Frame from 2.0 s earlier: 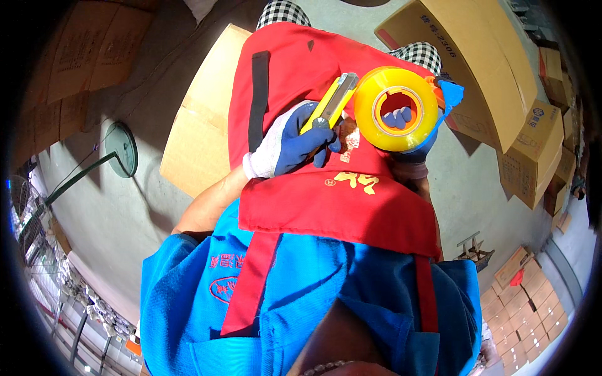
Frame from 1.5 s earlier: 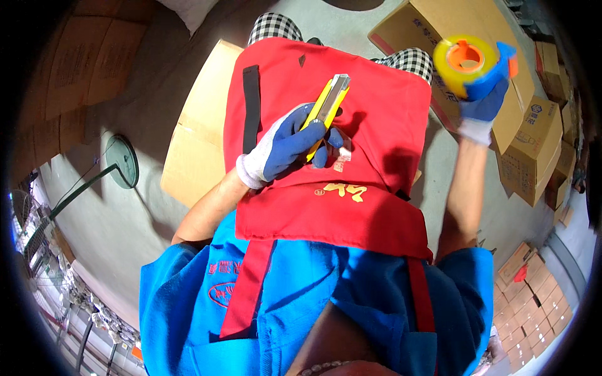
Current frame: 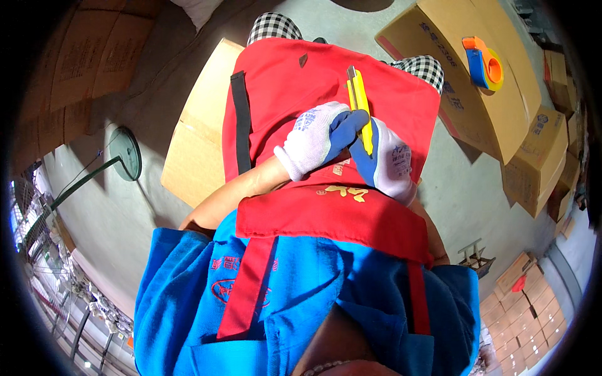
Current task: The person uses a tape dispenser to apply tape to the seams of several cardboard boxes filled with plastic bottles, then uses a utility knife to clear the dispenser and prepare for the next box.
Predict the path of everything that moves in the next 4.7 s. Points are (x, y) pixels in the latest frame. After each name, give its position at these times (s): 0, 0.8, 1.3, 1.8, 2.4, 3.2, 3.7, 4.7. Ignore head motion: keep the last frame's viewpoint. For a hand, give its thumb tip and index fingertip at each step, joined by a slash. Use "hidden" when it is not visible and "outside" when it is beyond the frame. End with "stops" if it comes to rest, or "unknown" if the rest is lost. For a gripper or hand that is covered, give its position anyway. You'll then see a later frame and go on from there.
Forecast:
yellow utility knife: (359, 108) (359, 118) (369, 117) (368, 120) (373, 120) (372, 140) (372, 133) (370, 125)
left hand: (364, 129)/(351, 131) (352, 148)/(357, 124) (367, 132)/(361, 134) (369, 137)/(356, 131) (372, 138)/(361, 132) (377, 133)/(383, 129) (373, 121)/(385, 132) (377, 122)/(375, 111)
right hand: (352, 141)/(363, 122) (350, 148)/(366, 131) (349, 154)/(368, 130) (348, 156)/(366, 137) (352, 157)/(368, 142) (376, 145)/(363, 150) (382, 140)/(371, 134) (361, 144)/(363, 130)

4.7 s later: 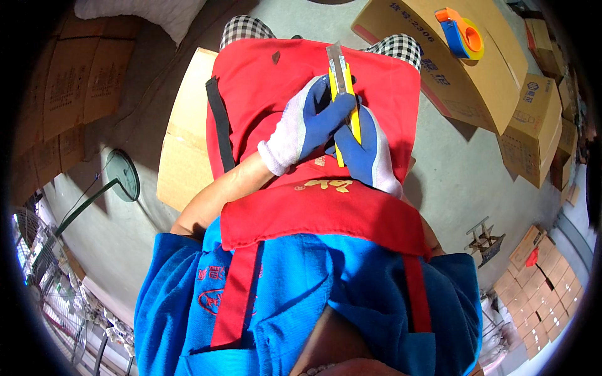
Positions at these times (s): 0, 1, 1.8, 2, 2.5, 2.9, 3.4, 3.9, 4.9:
yellow utility knife: (343, 105) (349, 101) (341, 102) (347, 102) (357, 100) (364, 96) (362, 102) (360, 103) (398, 73)
left hand: (349, 100)/(347, 91) (327, 97)/(327, 100) (337, 130)/(344, 103) (348, 115)/(342, 106) (356, 97)/(343, 108) (362, 98)/(348, 107) (359, 114)/(344, 107) (367, 92)/(368, 87) (264, 59)/(269, 38)
right hand: (337, 126)/(338, 113) (341, 125)/(349, 104) (335, 135)/(349, 100) (340, 134)/(356, 100) (345, 132)/(362, 97) (346, 129)/(364, 99) (345, 136)/(364, 107) (347, 126)/(362, 102) (392, 93)/(392, 77)

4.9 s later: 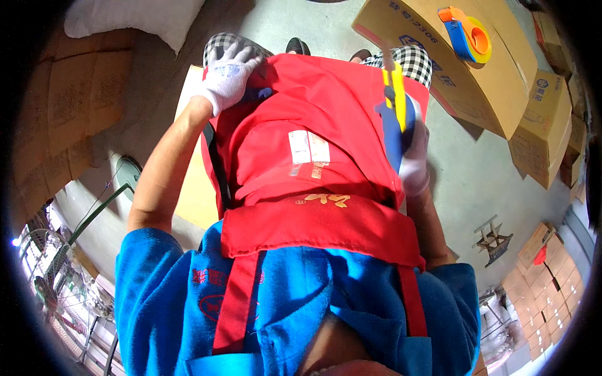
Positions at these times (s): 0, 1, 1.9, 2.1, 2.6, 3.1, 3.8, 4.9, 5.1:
orange and blue tape dispenser with yellow tape: (467, 37) (467, 37) (420, 92) (408, 100) (393, 144) (433, 160) (406, 154) (389, 151) (387, 150)
yellow utility knife: (395, 92) (333, 64) (331, 66) (304, 78) (276, 81) (308, 114) (293, 149) (299, 172) (301, 174)
left hand: (257, 77)/(261, 53) (331, 47)/(348, 54) (316, 61)/(325, 67) (287, 81)/(299, 74) (258, 79)/(277, 90) (288, 117)/(303, 109) (274, 149)/(288, 137) (298, 172)/(306, 159) (300, 176)/(306, 162)
right hand: (388, 116)/(388, 98) (368, 78)/(371, 54) (419, 115)/(419, 94) (408, 133)/(404, 106) (390, 166)/(387, 142) (405, 148)/(395, 114) (392, 137)/(374, 109) (388, 134)/(363, 111) (389, 131)/(363, 109)

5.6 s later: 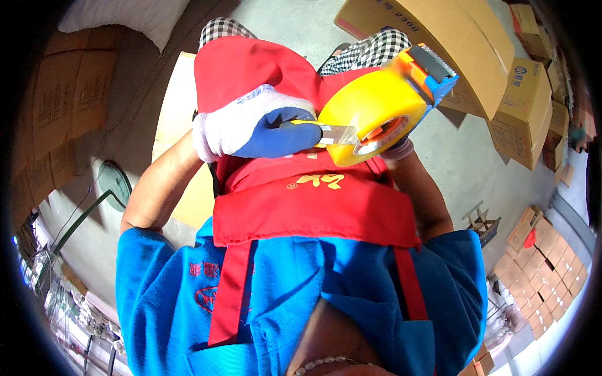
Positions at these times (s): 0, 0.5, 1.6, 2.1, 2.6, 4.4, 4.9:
orange and blue tape dispenser with yellow tape: (384, 108) (377, 114) (430, 88) (426, 76) (435, 56) (379, 112) (401, 115)
yellow utility knife: (312, 133) (316, 140) outside outside outside stops
left hand: (304, 139)/(306, 133) (307, 147)/(306, 137) outside (377, 14)/(394, 3) (357, 28)/(369, 41) unknown
right hand: (388, 88)/(361, 72) (390, 88)/(360, 73) (447, 88)/(433, 73) (438, 77)/(431, 63) (428, 55)/(438, 43) (380, 150)/(392, 130) (391, 136)/(394, 121)

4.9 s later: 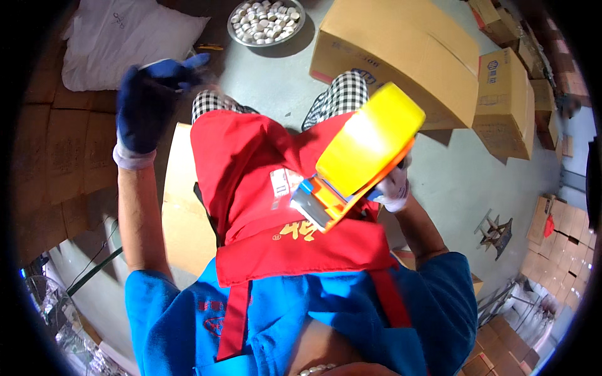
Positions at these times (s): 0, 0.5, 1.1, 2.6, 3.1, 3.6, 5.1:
orange and blue tape dispenser with yellow tape: (362, 153) (384, 93) (374, 101) (371, 164) (363, 154) stops
left hand: (156, 76)/(178, 62) (268, 76)/(273, 73) (333, 99)/(326, 69) (310, 160)/(327, 103) (309, 166)/(330, 101) (306, 167)/(318, 110) (305, 177)/(308, 108)
right hand: (358, 175)/(355, 160) (356, 102)/(414, 78) (356, 109)/(402, 82) unknown

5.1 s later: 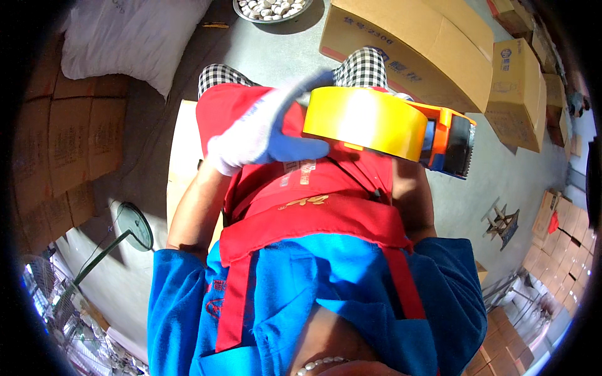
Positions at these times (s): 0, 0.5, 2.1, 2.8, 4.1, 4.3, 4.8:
orange and blue tape dispenser with yellow tape: (384, 128) (375, 125) (361, 114) (359, 99) (311, 10) (309, 12) (312, 34)
yellow utility knife: (215, 25) (215, 25) (215, 25) (215, 25) (230, 24) (226, 24) (185, 9)
left hand: (322, 150)/(327, 77) (327, 143)/(338, 54) (282, 123)/(302, 99) (313, 125)/(301, 94) (212, 30)/(214, 33) (210, 27)/(213, 28) (185, 44)/(211, 19)

